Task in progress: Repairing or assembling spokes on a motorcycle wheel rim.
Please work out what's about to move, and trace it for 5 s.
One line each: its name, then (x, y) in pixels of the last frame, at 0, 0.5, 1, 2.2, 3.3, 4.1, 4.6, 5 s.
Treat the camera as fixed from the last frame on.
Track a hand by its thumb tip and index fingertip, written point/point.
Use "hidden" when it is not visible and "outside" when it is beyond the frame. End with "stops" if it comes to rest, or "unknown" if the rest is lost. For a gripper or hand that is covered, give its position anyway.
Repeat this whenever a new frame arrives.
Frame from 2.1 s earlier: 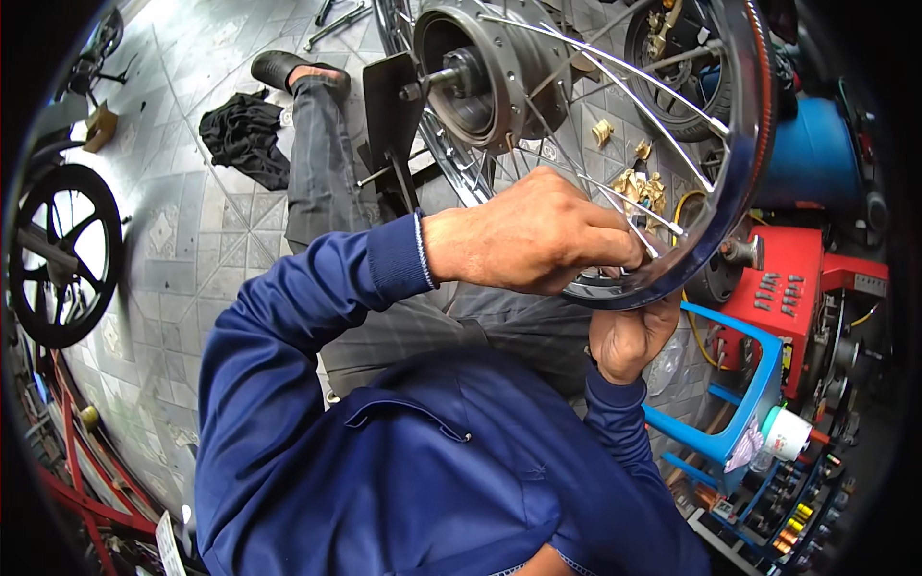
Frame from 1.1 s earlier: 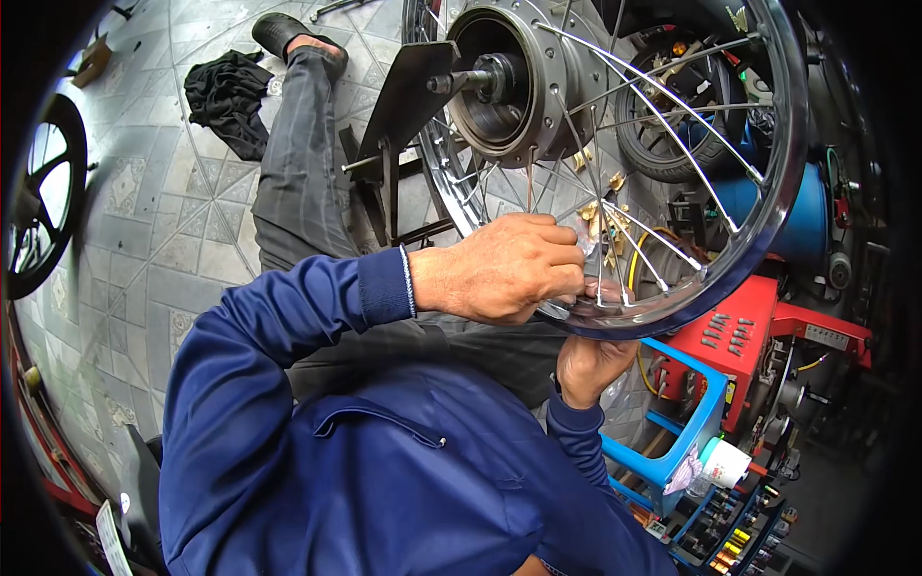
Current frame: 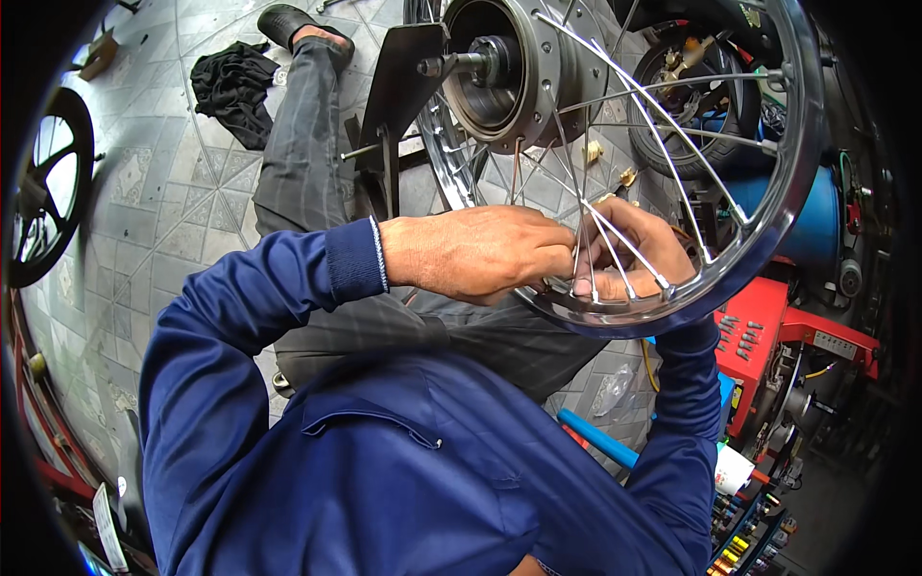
small metal spoke wrench: hidden (509, 270) (527, 249) (515, 244) (511, 248) hidden hidden hidden
left hand: (532, 285)/(551, 275) (521, 282)/(515, 260) (539, 261)/(523, 267) (519, 249)/(503, 254) (520, 247)/(513, 252) (506, 233)/(489, 241) (509, 225)/(488, 236) (507, 224)/(480, 219)
right hand: (581, 292)/(584, 242) (567, 287)/(561, 239) (558, 280)/(542, 237) (539, 275)/(529, 233) (559, 255)/(545, 225) (556, 345)/(569, 268) (528, 314)/(571, 268) (538, 318)/(588, 274)

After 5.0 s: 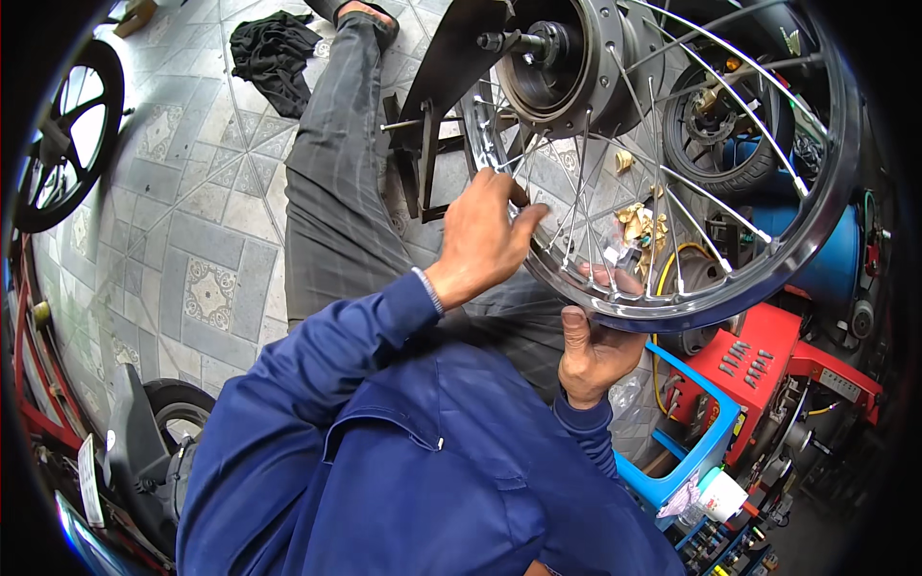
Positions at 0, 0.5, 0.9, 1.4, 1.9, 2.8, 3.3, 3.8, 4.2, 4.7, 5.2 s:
spoked motorcycle wheel with chrome rim: (608, 69) (610, 69) (609, 71) (609, 67) (609, 71) (590, 71) (595, 71) (627, 49) (615, 14) (618, 13) (639, 25)
left hand: (542, 215)/(516, 207) (595, 267)/(583, 259) (587, 263)/(567, 255) (575, 255)/(551, 249) (582, 265)/(566, 257) (576, 270)/(567, 258) (596, 275)/(575, 263) (797, 186)/(779, 222) unknown
right hand: (566, 312)/(619, 274) (608, 324)/(678, 285) (606, 311)/(675, 284) (591, 314)/(666, 287) (604, 325)/(680, 292) (597, 326)/(692, 287) (671, 339)/(670, 266) unknown

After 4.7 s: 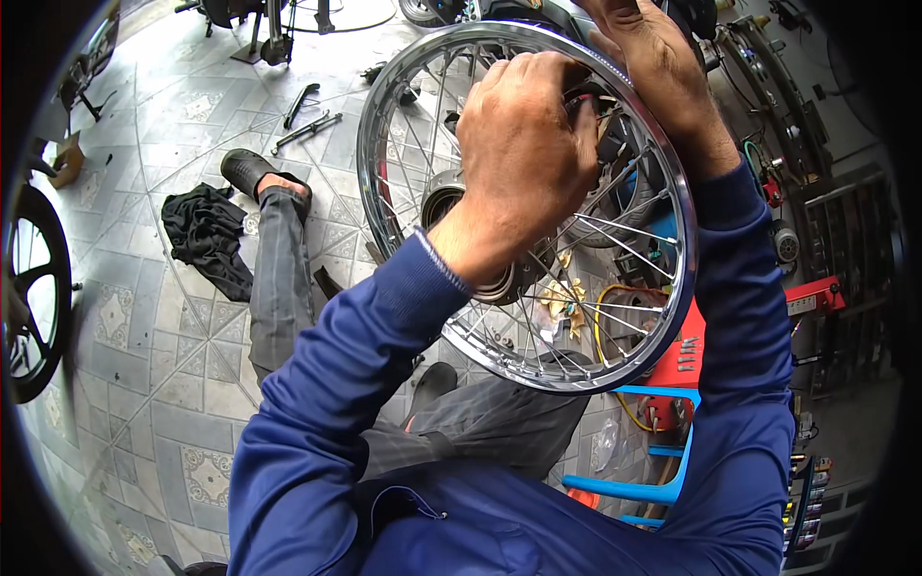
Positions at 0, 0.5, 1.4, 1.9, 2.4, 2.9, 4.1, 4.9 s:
small metal spoke wrench: (579, 98) (589, 108) (606, 126) (610, 123) (613, 126) (616, 129) hidden hidden
left hand: (586, 109)/(569, 81) (575, 95)/(574, 102) (607, 129)/(606, 112) (608, 125)/(603, 106) (611, 123)/(607, 103) (611, 140)/(608, 119) (654, 202)/(656, 198) (656, 203)/(651, 200)

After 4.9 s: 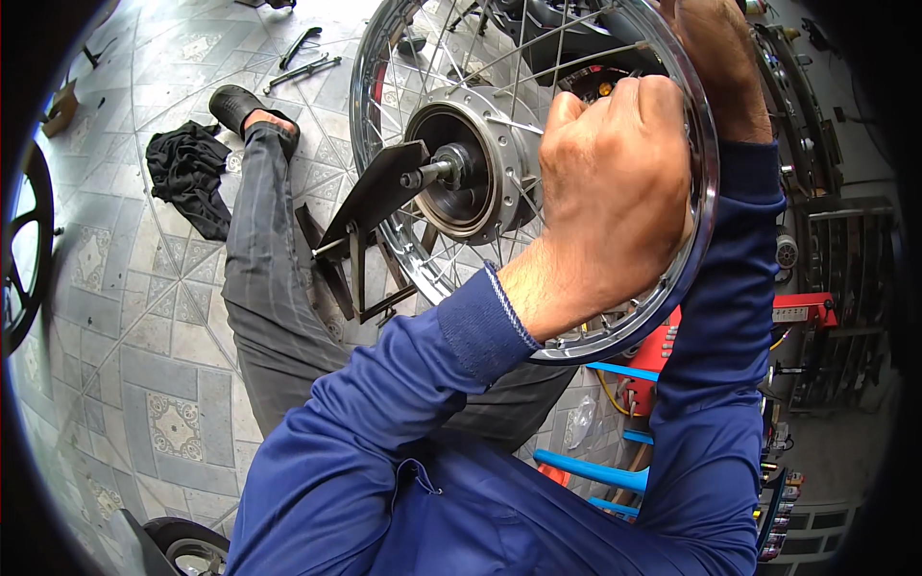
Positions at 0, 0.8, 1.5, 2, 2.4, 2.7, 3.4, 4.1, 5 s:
spoked motorcycle wheel with chrome rim: (504, 166) (549, 159) (559, 189) (473, 177) (455, 183) (465, 181) (475, 179) (487, 181) (535, 169)
left hand: (672, 147)/(666, 140) (664, 134)/(663, 135) (605, 119)/(630, 109) (620, 60)/(633, 50) (613, 74)/(618, 52) (589, 110)/(589, 73) (585, 108)/(586, 38) (590, 105)/(616, 80) (640, 169)/(665, 148)

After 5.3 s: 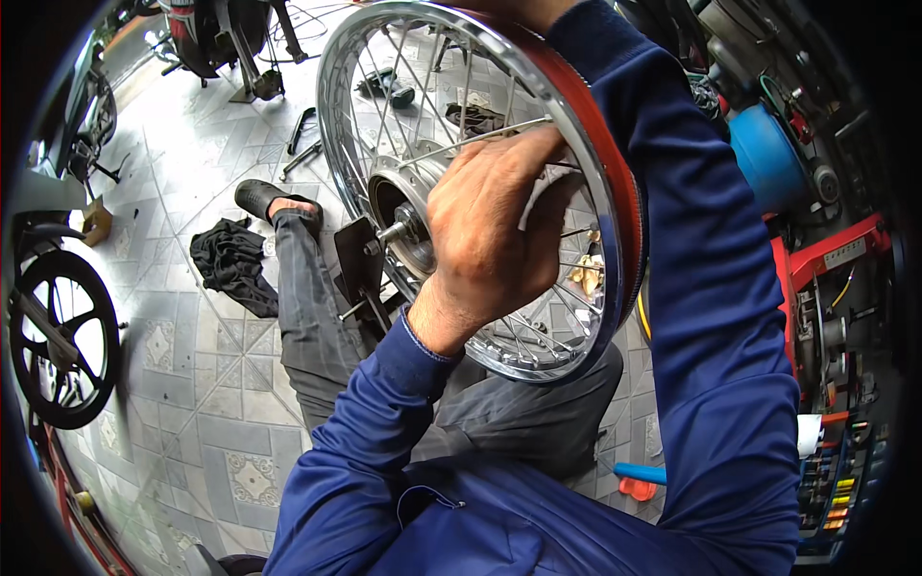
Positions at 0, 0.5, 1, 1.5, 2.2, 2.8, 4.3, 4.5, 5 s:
spoked motorcycle wheel with chrome rim: (461, 202) (438, 210) (445, 202) (445, 197) (494, 216) (469, 214) (455, 204) (430, 203) (432, 207)
left hand: (569, 180)/(567, 140) (591, 188)/(587, 148) (609, 187)/(592, 152) (609, 201)/(603, 154) (522, 187)/(533, 159) (508, 179)/(466, 141) (577, 228)/(584, 188) (583, 231)/(597, 209) (615, 257)/(618, 231)

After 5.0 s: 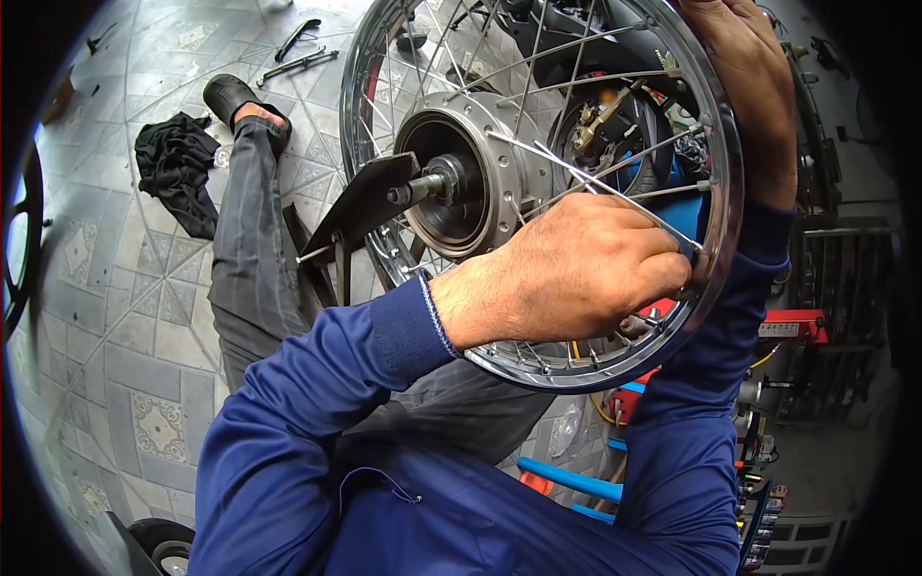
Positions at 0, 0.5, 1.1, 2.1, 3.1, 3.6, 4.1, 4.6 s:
spoked motorcycle wheel with chrome rim: (507, 176) (506, 176) (505, 180) (579, 205) (547, 202) (560, 179) (499, 185) (488, 191)
left hand: (653, 291)/(673, 273) (659, 289)/(688, 261) (647, 277)/(676, 260) (619, 183)/(666, 177) (591, 166)/(624, 160) (644, 248)/(670, 232) (586, 377)/(580, 355) (516, 358)/(509, 354)
right hand: outside outside outside outside outside outside (750, 241)/(724, 176) (657, 346)/(648, 275)

